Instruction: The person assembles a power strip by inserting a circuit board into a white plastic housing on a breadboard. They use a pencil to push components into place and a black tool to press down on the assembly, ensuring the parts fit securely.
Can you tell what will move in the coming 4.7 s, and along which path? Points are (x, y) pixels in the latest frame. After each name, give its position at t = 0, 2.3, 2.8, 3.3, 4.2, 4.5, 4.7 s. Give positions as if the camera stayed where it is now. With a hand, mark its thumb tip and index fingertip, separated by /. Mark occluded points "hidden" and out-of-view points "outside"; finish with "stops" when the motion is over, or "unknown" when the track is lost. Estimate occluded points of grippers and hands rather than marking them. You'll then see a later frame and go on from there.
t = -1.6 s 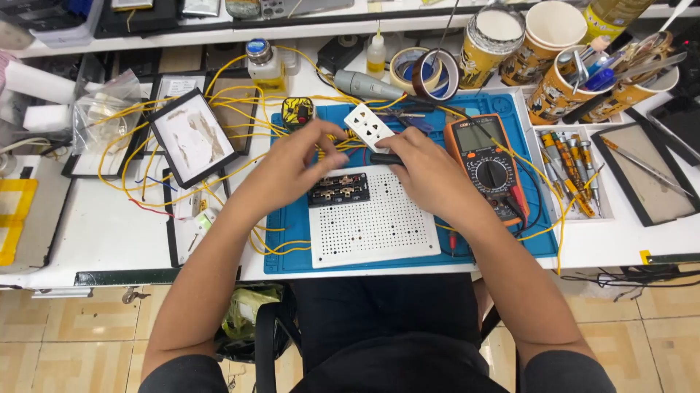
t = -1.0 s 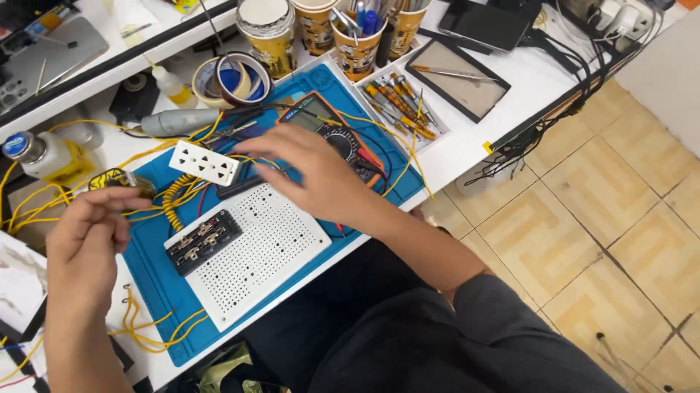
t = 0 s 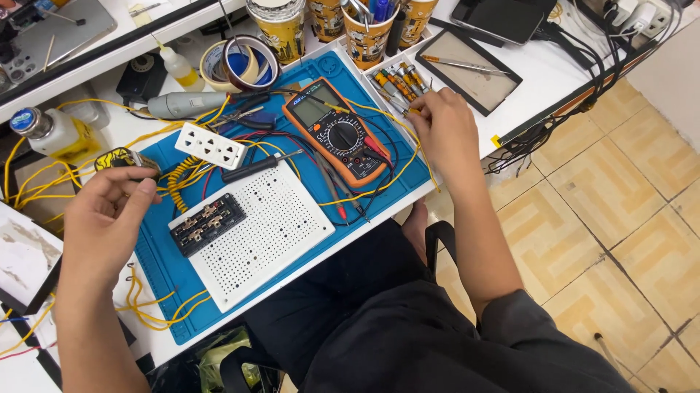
right hand: (412, 113)/(414, 111) (421, 115)/(422, 108) (439, 99)/(431, 78) (429, 101)/(430, 97) (431, 103)/(445, 87) (426, 95)/(437, 93) (426, 103)/(429, 102)

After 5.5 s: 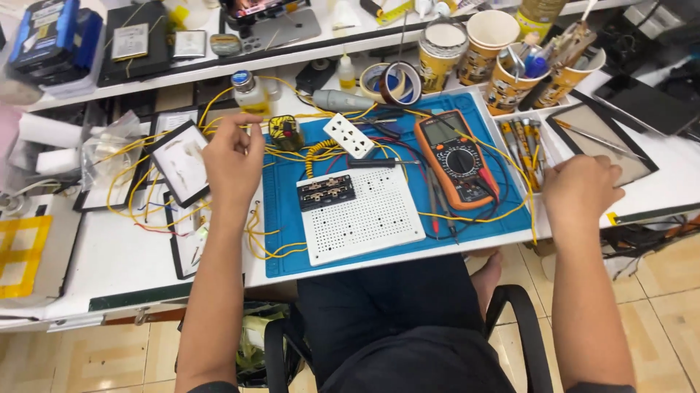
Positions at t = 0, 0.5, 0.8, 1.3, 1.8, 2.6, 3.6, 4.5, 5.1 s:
yellow-handled flat blade tool: hidden hidden hidden hidden (572, 140) (426, 295) (380, 215) (363, 206) (359, 207)
left hand: (254, 127)/(259, 123) (252, 128)/(257, 124) (253, 130)/(258, 125) (254, 131)/(259, 126) (256, 132)/(261, 126) (430, 301)/(423, 320) (314, 167)/(318, 161) (334, 208)/(329, 180) (333, 206)/(324, 186)
right hand: (547, 167)/(560, 172) (555, 166)/(577, 167) (557, 172)/(566, 161) (565, 163)/(562, 163) (599, 141)/(602, 150) (435, 247)/(435, 249) (356, 208)/(347, 199) (369, 212)/(353, 197) (362, 211)/(349, 196)

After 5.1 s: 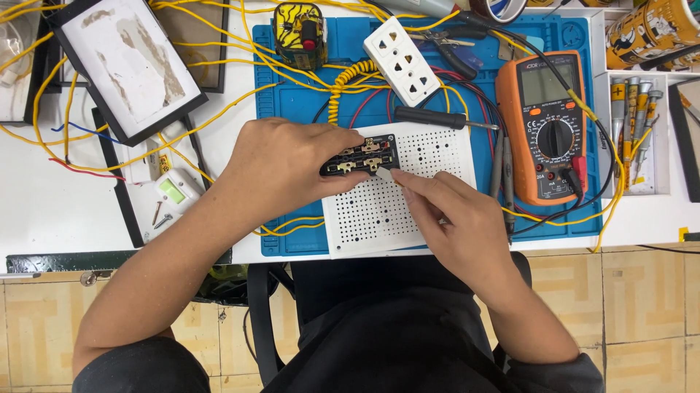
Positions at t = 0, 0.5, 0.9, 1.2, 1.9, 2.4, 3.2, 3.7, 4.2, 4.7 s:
yellow-handled flat blade tool: (406, 189) (401, 189) (396, 192) (413, 199) (401, 205) (406, 207) (399, 212) (393, 217) (390, 218) (392, 224)
left hand: (365, 175)/(354, 140) (363, 173)/(350, 146) (364, 175)/(352, 145) (363, 178)/(355, 147) (364, 182)/(354, 142) (347, 180)/(340, 145) (348, 169)/(342, 145) (322, 151)/(347, 147) (336, 166)/(344, 151) (335, 172)/(344, 152)
right hand: (409, 195)/(395, 172) (404, 196)/(394, 174) (397, 202)/(393, 177) (397, 197)/(403, 187) (393, 202)/(400, 204) (401, 205)/(404, 207) (395, 210)/(394, 208) (388, 213)/(373, 222) (385, 218)/(386, 214) (385, 223)/(387, 219)

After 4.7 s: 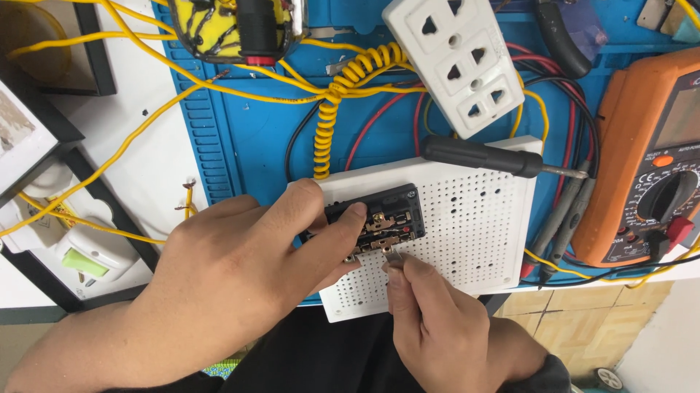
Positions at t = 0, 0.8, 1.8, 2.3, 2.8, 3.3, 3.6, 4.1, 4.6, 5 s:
yellow-handled flat blade tool: (405, 278) (409, 268) (391, 290) (390, 283) (384, 278) (370, 290) (376, 295) stops
black socket base with copper contacts: (366, 223) (367, 229) (363, 242) (363, 236) (361, 240) (364, 242) (364, 240) (366, 240) (366, 245) (366, 251)
white perforated plastic board: (420, 228) (420, 228) (419, 230) (421, 227) (421, 231) (420, 233) (421, 233) (422, 233) (423, 240) (423, 246)
left hand: (331, 234)/(345, 216) (343, 259)/(335, 221) (338, 276)/(346, 217) (343, 279)/(350, 207) (341, 277)/(347, 212) (343, 279)/(351, 217) (343, 277)/(351, 213) (342, 277)/(348, 215) (345, 285)/(350, 220) (344, 290)/(352, 224)
right hand: (396, 280)/(399, 267) (404, 273)/(399, 260) (378, 286)/(372, 295) (378, 282)/(360, 287) (372, 276)/(358, 284) (358, 283)/(341, 297) (365, 291)/(344, 299) (365, 289)/(372, 296) (366, 286)/(356, 299) (366, 294)/(365, 299)

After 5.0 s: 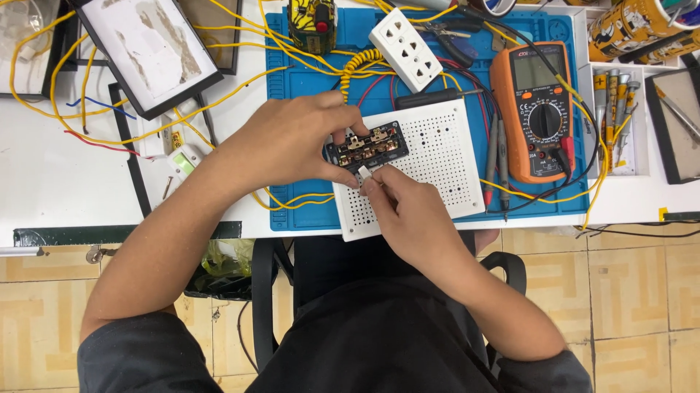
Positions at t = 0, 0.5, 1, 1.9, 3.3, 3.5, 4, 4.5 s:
yellow-handled flat blade tool: (378, 187) (439, 173) (452, 140) (423, 144) (440, 141) (434, 144) (423, 152) (430, 153)
black socket base with copper contacts: (367, 147) (370, 143) (369, 144) (369, 144) (368, 139) (367, 136) stops
copper contact strip: (369, 154) (373, 147) (381, 112) (364, 101) (378, 150) stops
white perforated plastic board: (406, 169) (406, 167) (405, 165) (405, 165) (405, 165) (405, 165) (403, 158) (402, 155)
left hand: (354, 189)/(358, 138) (363, 162)/(363, 148) (363, 116)/(358, 117) (349, 105)/(345, 107) (374, 152)/(368, 152) (372, 150)/(365, 149) (357, 138)/(352, 136) (354, 142)/(352, 134)
right hand: (370, 185)/(369, 201) (415, 165)/(427, 184) (419, 132)/(413, 118) (392, 133)/(394, 131) (401, 140)/(396, 135) (400, 141)/(394, 137) (403, 140)/(394, 137) (407, 138)/(397, 139)

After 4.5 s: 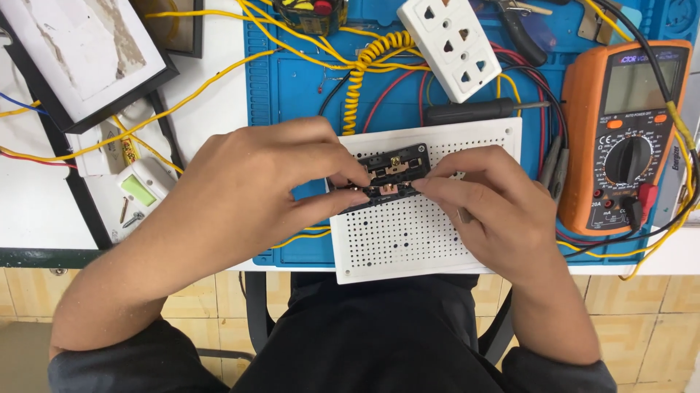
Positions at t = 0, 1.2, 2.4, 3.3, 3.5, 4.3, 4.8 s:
yellow-handled flat blade tool: (462, 212) (459, 213) (450, 211) (445, 205) stops
left hand: (361, 199)/(359, 185) (359, 204)/(359, 190) (344, 198)/(337, 193) (347, 199)/(352, 187) (347, 206)/(350, 188) (348, 203)/(353, 191) (348, 206)/(344, 196)
right hand: (434, 181)/(421, 185) (443, 172)/(420, 181) (460, 175)/(412, 173) (451, 173)/(405, 171) (461, 172)/(407, 172) (464, 172)/(409, 177) (457, 173)/(405, 178)

